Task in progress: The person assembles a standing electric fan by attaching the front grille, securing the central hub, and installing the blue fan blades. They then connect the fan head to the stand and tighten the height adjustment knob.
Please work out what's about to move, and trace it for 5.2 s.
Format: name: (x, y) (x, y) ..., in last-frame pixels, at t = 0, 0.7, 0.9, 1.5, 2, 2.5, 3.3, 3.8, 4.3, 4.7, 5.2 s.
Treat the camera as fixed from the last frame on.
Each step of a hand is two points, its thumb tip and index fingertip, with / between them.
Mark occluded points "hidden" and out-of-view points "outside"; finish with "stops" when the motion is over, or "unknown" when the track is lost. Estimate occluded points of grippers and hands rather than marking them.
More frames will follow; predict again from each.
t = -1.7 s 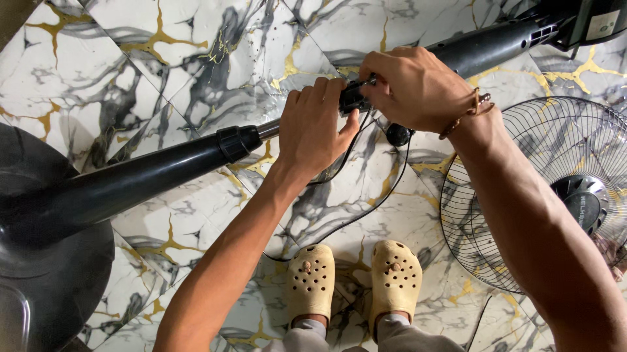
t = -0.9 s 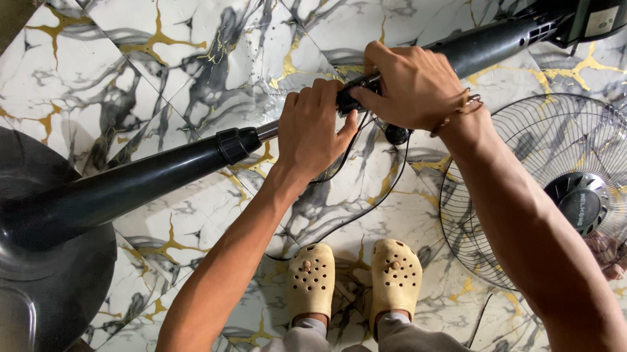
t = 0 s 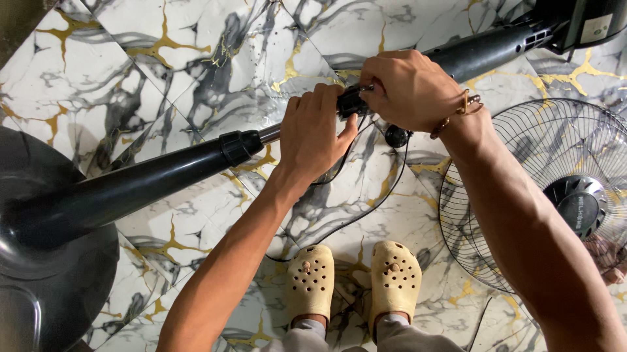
left hand: (354, 114)/(341, 96) (353, 124)/(340, 107) (355, 123)/(342, 105) (359, 121)/(341, 99) (358, 120)/(344, 101) (359, 121)/(344, 104) (359, 120)/(346, 104) (360, 121)/(344, 105) (359, 119)/(343, 109) stops
right hand: (361, 88)/(370, 81) (361, 101)/(382, 95) (357, 100)/(371, 87) (357, 101)/(375, 85) (359, 98)/(372, 87) (353, 94)/(378, 99) (355, 94)/(380, 94) (358, 100)/(374, 84) (360, 101)/(371, 89) (358, 103)/(373, 93) (355, 93)/(369, 86)

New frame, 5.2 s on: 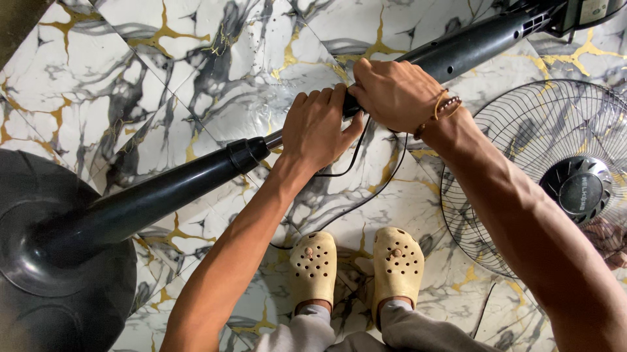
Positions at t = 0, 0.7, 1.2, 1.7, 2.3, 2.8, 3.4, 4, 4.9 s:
black standing fan body: (350, 102) (350, 98) (352, 101) (352, 97) (353, 92) (353, 92) (354, 90) (351, 78) (318, 17)
left hand: (360, 112)/(344, 105) (362, 114)/(338, 87) (360, 121)/(339, 82) (359, 119)/(340, 78) (358, 116)/(340, 77) (359, 115)/(340, 80) (362, 113)/(343, 75) (347, 108)/(332, 68) (440, 106)/(455, 81)
right hand: (355, 87)/(369, 80) (358, 85)/(372, 79) (363, 83)/(379, 88) (362, 82)/(376, 87) (368, 83)/(381, 78) (361, 77)/(375, 73) (369, 82)/(375, 78) (397, 56)/(409, 58) (494, 81)/(488, 93)

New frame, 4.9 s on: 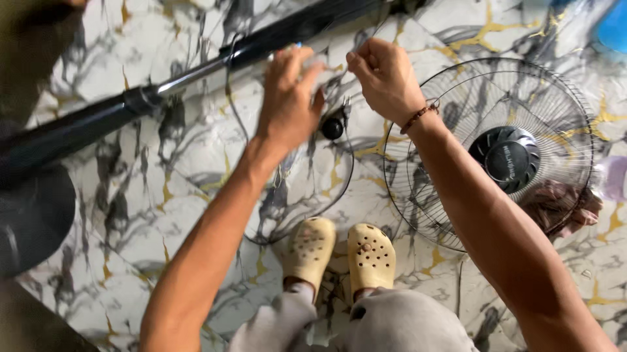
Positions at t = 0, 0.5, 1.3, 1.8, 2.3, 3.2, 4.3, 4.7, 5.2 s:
black standing fan body: (245, 51) (245, 51) (245, 51) (245, 51) (245, 51) (245, 51) (315, 78) stops
small black-handled screwdriver: (355, 61) (482, 172) (626, 299) hidden hidden (280, 8) (279, 17) (272, 18) (268, 23)
left hand: (321, 91)/(321, 68) (547, 164)/(552, 146) (601, 263)/(619, 270) (608, 265)/outside (597, 168)/(622, 160) (226, 28)/(221, 34) (289, 88)/(261, 51) stops
right hand: (352, 59)/(358, 70) (570, 129)/(567, 140) (625, 294)/outside (588, 258)/(598, 258) outside (291, 28)/(296, 21) (272, 20)/(280, 15) (263, 25)/(272, 21) (256, 30)/(278, 28)

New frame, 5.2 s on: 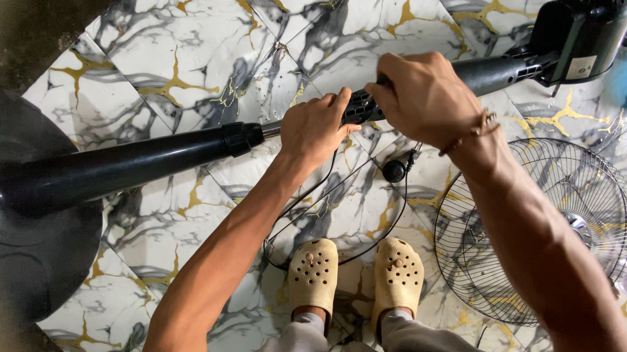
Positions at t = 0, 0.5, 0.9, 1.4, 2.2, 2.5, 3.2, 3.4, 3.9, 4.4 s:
left hand: (360, 129)/(343, 94) (361, 130)/(343, 92) (360, 129)/(343, 96) (359, 133)/(345, 94) (363, 134)/(348, 93) (371, 134)/(365, 100) (362, 108)/(362, 104) stops
right hand: (370, 85)/(389, 87) (369, 84)/(391, 72) (379, 86)/(412, 109) (373, 93)/(400, 100) (372, 91)/(394, 100) (366, 90)/(392, 74) (382, 85)/(384, 76) (379, 99)/(384, 88) (375, 104)/(383, 99) (379, 101)/(385, 96)

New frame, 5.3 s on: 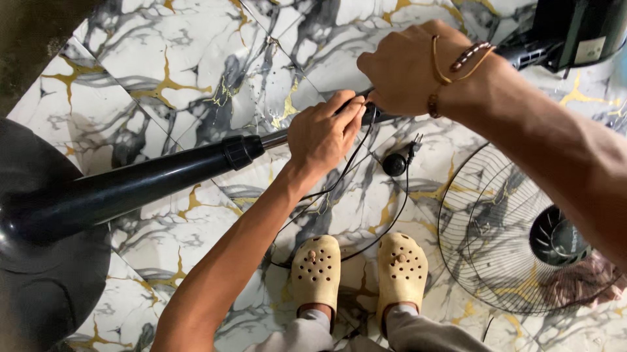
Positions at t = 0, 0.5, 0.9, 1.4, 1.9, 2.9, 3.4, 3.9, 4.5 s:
left hand: (363, 111)/(360, 105) (365, 121)/(354, 108) (363, 115)/(355, 110) (365, 113)/(358, 112) (365, 113)/(359, 107) (365, 127)/(356, 115) (360, 126)/(347, 123) (365, 120)/(360, 116) (360, 123)/(357, 113)
right hand: (379, 96)/(385, 77) (376, 102)/(380, 98) (369, 102)/(381, 91) (388, 104)/(391, 94) (379, 101)/(391, 98) (370, 106)/(373, 102) (374, 119)/(378, 114) (372, 104)/(378, 99) (377, 114)/(377, 109)

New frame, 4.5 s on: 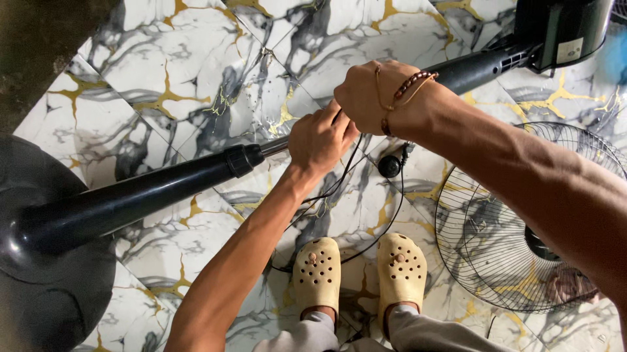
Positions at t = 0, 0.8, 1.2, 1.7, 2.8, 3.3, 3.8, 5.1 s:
black standing fan body: (347, 118) (365, 106) (357, 78) (365, 116) (287, 129) (302, 163) (321, 135) (411, 116)
small black-handled screwdriver: hidden (503, 71) (494, 77) (523, 88) (450, 168) (438, 171) (432, 190) hidden
left hand: (353, 121)/(349, 110) (390, 114)/(359, 69) (398, 59)/(418, 27) (405, 119)/(399, 98) (403, 135)/(405, 68) (405, 142)/(424, 95) (418, 124)/(414, 83) (589, 127)/(544, 146)
right hand: (367, 111)/(367, 106) (484, 50)/(482, 69) (493, 80)/(480, 91) (521, 98)/(499, 106) (438, 165)/(442, 163) (428, 172)/(440, 171) (521, 139)/(507, 147) (572, 200)/(566, 199)

